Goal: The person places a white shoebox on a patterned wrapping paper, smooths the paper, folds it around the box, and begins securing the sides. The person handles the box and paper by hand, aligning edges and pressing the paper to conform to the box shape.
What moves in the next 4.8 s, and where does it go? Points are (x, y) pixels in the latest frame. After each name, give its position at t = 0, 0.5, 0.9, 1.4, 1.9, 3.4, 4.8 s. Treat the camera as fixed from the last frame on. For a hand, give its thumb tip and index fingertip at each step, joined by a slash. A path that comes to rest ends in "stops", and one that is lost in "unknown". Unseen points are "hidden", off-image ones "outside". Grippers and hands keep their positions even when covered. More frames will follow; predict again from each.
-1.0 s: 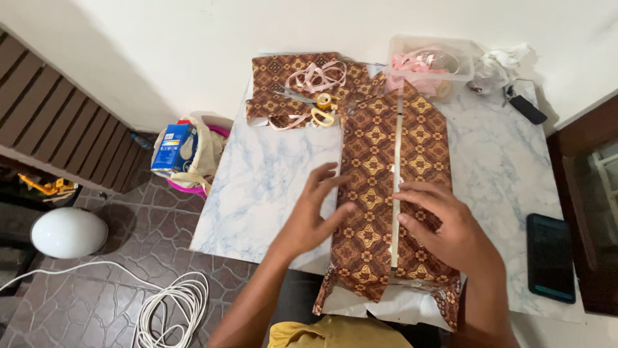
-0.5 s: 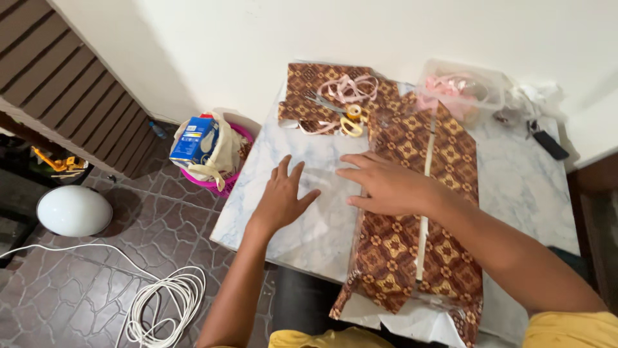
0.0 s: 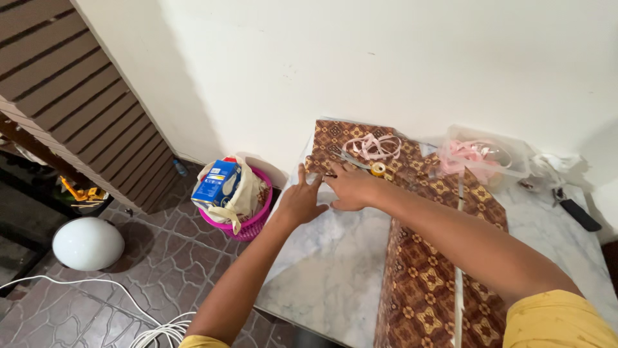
large brown patterned wrapping paper: (446, 266) (446, 266) (446, 266) (446, 266) (446, 266) (427, 281) (423, 274)
brown patterned paper scrap: (321, 166) (322, 169) (326, 176) (344, 164) (369, 162) (430, 288) hidden
left hand: (325, 210)/(318, 172) (325, 201)/(318, 178) (328, 199)/(311, 170) (336, 199)/(343, 164) (353, 218)/(341, 187) (450, 291)/(440, 251) (443, 307)/(443, 263)
right hand: (337, 205)/(329, 178) (330, 203)/(328, 180) (334, 206)/(333, 177) (348, 208)/(352, 165) (379, 200)/(379, 170) outside/(494, 338) outside

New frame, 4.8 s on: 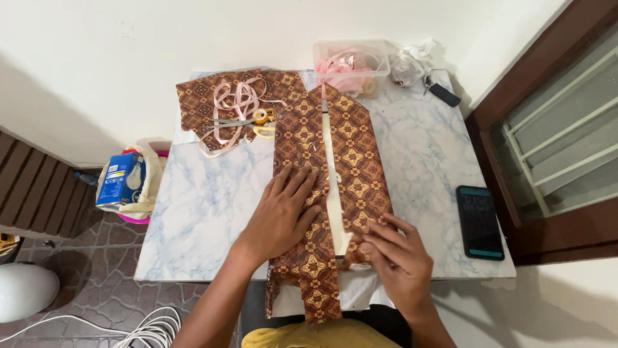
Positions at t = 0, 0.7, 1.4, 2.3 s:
left hand: (317, 207)/(311, 172) (355, 184)/(343, 148) (337, 190)/(322, 143) (325, 198)/(321, 164)
right hand: (366, 247)/(366, 234) (381, 243)/(380, 233) (370, 243)/(367, 227) (352, 238)/(354, 203)

